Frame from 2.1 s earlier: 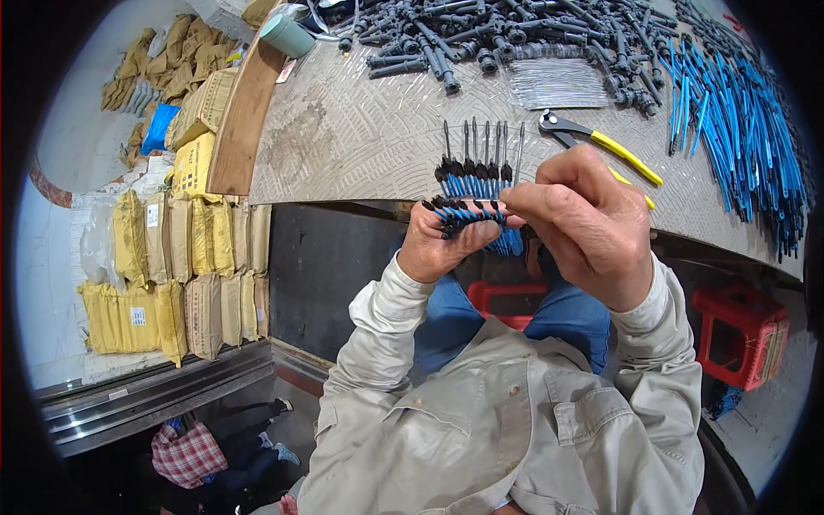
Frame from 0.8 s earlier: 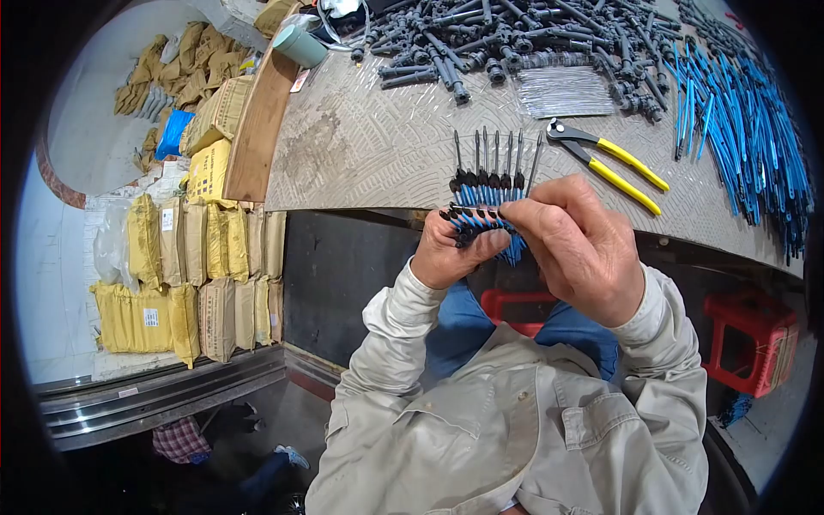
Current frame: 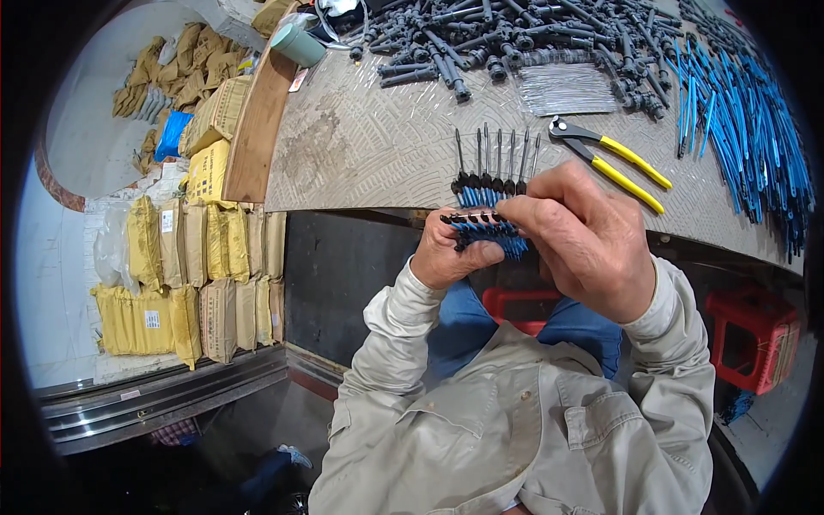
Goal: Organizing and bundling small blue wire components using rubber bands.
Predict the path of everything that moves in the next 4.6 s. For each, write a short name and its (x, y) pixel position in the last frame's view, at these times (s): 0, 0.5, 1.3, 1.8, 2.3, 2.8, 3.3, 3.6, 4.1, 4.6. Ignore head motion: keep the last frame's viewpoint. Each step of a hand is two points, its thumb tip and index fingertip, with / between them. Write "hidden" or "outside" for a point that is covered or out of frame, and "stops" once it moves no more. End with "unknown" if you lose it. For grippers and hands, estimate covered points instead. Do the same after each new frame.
thin metal wire: hidden hidden hidden hidden hidden (480, 201) (489, 204) (485, 202) (502, 210) (502, 211)
left hand: (503, 253)/(510, 220) (503, 252)/(506, 222) (523, 239)/(532, 220) (520, 237)/(526, 220) (516, 237)/(520, 222) (517, 238)/(522, 221) (517, 242)/(525, 223) (513, 242)/(521, 224) (512, 245)/(509, 232) (513, 249)/(523, 221)
right hand: (532, 221)/(514, 207) (523, 223)/(501, 206) (567, 72)/(564, 70) (562, 82)/(561, 79) (565, 176)/(548, 165) (563, 168)/(547, 157) (539, 169)/(520, 160) (525, 175)/(503, 166) (521, 178)/(501, 169) (517, 174)/(498, 165)

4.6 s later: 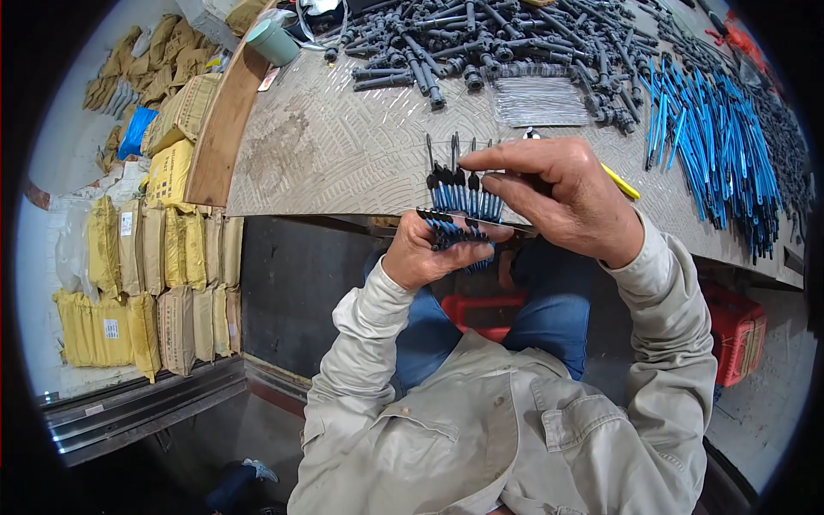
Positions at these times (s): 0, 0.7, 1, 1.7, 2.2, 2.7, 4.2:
bundle of blue ribs with black tips: (461, 215) (457, 218) (455, 217) (449, 221) (444, 225) (442, 234) (519, 193)
thin metal wire: (476, 220) (461, 231) (458, 232) (450, 232) (432, 232) (448, 232) hidden
left hand: (487, 257)/(497, 231) (473, 263)/(485, 231) (471, 264)/(483, 233) (477, 269)/(489, 240) (475, 268)/(486, 245) (459, 272)/(473, 243) (535, 248)/(538, 221)
right hand: (496, 183)/(478, 174) (475, 195)/(459, 181) (470, 200)/(454, 184) (468, 193)/(449, 183) (461, 195)/(444, 183) (455, 217)/(433, 207) (534, 145)/(516, 126)

